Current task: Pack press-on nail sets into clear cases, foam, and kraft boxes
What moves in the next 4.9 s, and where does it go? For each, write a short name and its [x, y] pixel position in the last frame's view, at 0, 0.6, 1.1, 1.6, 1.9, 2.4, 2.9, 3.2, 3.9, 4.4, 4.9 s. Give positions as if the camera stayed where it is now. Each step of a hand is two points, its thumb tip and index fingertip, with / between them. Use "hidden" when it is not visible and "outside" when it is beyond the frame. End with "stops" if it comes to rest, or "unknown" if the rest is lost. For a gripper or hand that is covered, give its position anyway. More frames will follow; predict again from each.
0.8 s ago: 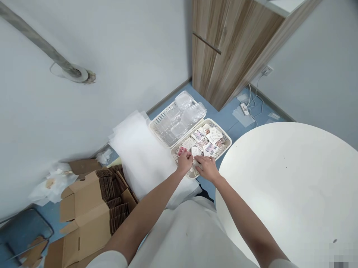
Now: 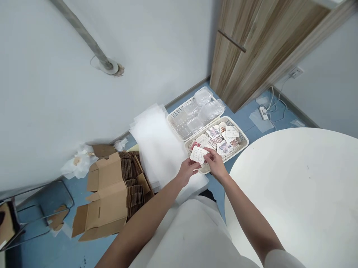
white card of dark press-on nails: [199, 155] [216, 206] outside outside outside outside [301, 263] [277, 234] [243, 197] [245, 198] [246, 174]
left hand: [200, 162]/[198, 160] [213, 216]/[214, 201] outside outside outside outside outside/[309, 257] [268, 239]/[284, 225] [236, 198]/[241, 190] [233, 207]/[241, 199] [238, 188]/[241, 175]
right hand: [205, 156]/[204, 149] [224, 214]/[225, 201] outside outside outside outside outside/[317, 264] [273, 246]/[286, 238] [244, 209]/[248, 200] [239, 214]/[244, 206] [237, 191]/[243, 183]

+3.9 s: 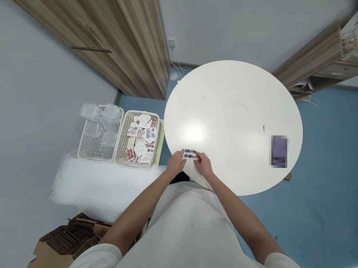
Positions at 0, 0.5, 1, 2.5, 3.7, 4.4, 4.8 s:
white card of dark press-on nails: [190, 154] [190, 153] [178, 137] stops
left hand: [186, 160]/[186, 150] [187, 167]/[188, 157] [179, 152]/[175, 142] [186, 168]/[183, 159] [138, 229]/[137, 215] [111, 172]/[110, 164] [115, 149]/[109, 143]
right hand: [197, 161]/[194, 152] [194, 168]/[194, 159] [182, 154]/[182, 145] [192, 172]/[190, 158] [156, 217]/[153, 210] [119, 153]/[117, 148] [115, 145]/[112, 141]

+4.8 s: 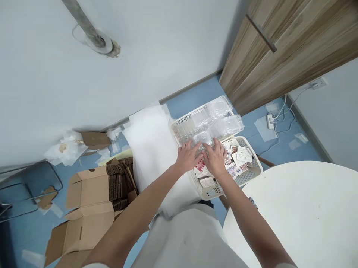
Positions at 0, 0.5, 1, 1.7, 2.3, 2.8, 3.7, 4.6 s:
clear hinged plastic case: [202, 139] [201, 144] [185, 175] outside outside outside outside outside
left hand: [202, 156]/[201, 143] [200, 154]/[199, 143] [179, 184]/[174, 168] outside/[214, 264] outside outside outside outside
right hand: [204, 152]/[204, 144] [202, 153]/[202, 143] [191, 194]/[194, 181] outside outside outside outside outside

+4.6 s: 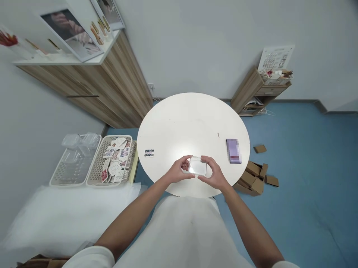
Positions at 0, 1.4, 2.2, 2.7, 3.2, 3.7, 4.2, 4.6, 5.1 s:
clear hinged plastic case: [197, 167] [195, 166] [193, 170] [196, 165] [197, 157] [196, 155] stops
left hand: [194, 176]/[194, 157] [186, 181]/[187, 173] [187, 179]/[187, 174] [189, 178]/[188, 172] [193, 171]/[189, 164] [193, 169]/[190, 162] [189, 169]/[185, 163] [152, 161]/[151, 156] [149, 158]/[146, 149]
right hand: [199, 176]/[201, 158] [203, 164]/[198, 163] [196, 182]/[199, 174] [199, 181]/[201, 170] [201, 173]/[200, 163] [204, 168]/[201, 161] [207, 164]/[206, 161] [183, 156]/[184, 152] [153, 157]/[154, 147]

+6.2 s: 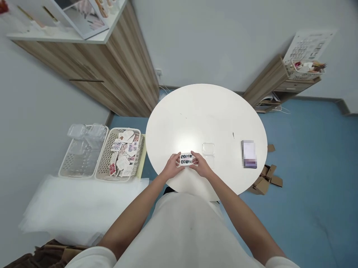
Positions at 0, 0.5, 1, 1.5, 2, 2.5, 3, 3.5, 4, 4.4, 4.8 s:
white card of dark press-on nails: [186, 159] [208, 164] [208, 161] [208, 161] [207, 162] [205, 168] [202, 178] [202, 191] [201, 192] [204, 191] [204, 189]
clear hinged plastic case: [209, 154] [209, 154] [209, 154] [209, 154] [208, 155] [206, 162] [204, 171] [204, 183] [203, 183] [204, 189] [204, 189]
left hand: [184, 167]/[182, 152] [205, 172]/[205, 158] [204, 168]/[205, 155] [203, 168]/[204, 154] [205, 167]/[202, 156] [202, 167]/[198, 163] [198, 174]/[196, 172] [195, 187]/[194, 182] stops
right hand: [190, 166]/[190, 151] [212, 171]/[212, 159] [212, 168]/[211, 156] [212, 168]/[212, 156] [212, 168]/[213, 157] [210, 176]/[211, 162] [208, 188]/[212, 171] [215, 190]/[211, 173] [215, 184]/[211, 171] [225, 188]/[215, 176] [220, 197]/[213, 184]

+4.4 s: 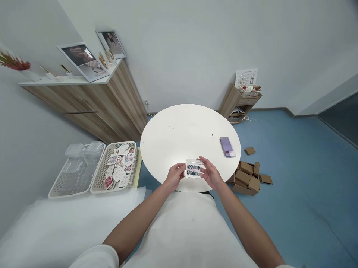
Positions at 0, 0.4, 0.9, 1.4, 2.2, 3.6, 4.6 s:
white card of dark press-on nails: [194, 170] [193, 169] [204, 166] [214, 163] [197, 163] [149, 154] [149, 152]
clear hinged plastic case: [194, 168] [193, 169] [204, 166] [214, 163] [197, 162] [149, 153] [149, 152]
left hand: [186, 166]/[186, 167] [186, 167]/[186, 168] [195, 163]/[197, 165] [212, 168]/[210, 166] [196, 170]/[189, 164] [148, 161]/[144, 155] [149, 167]/[144, 163]
right hand: [207, 161]/[200, 158] [205, 169]/[200, 165] [212, 167]/[210, 163] [220, 166]/[217, 160] [202, 163]/[202, 159] [152, 159]/[156, 151] [155, 167]/[158, 160]

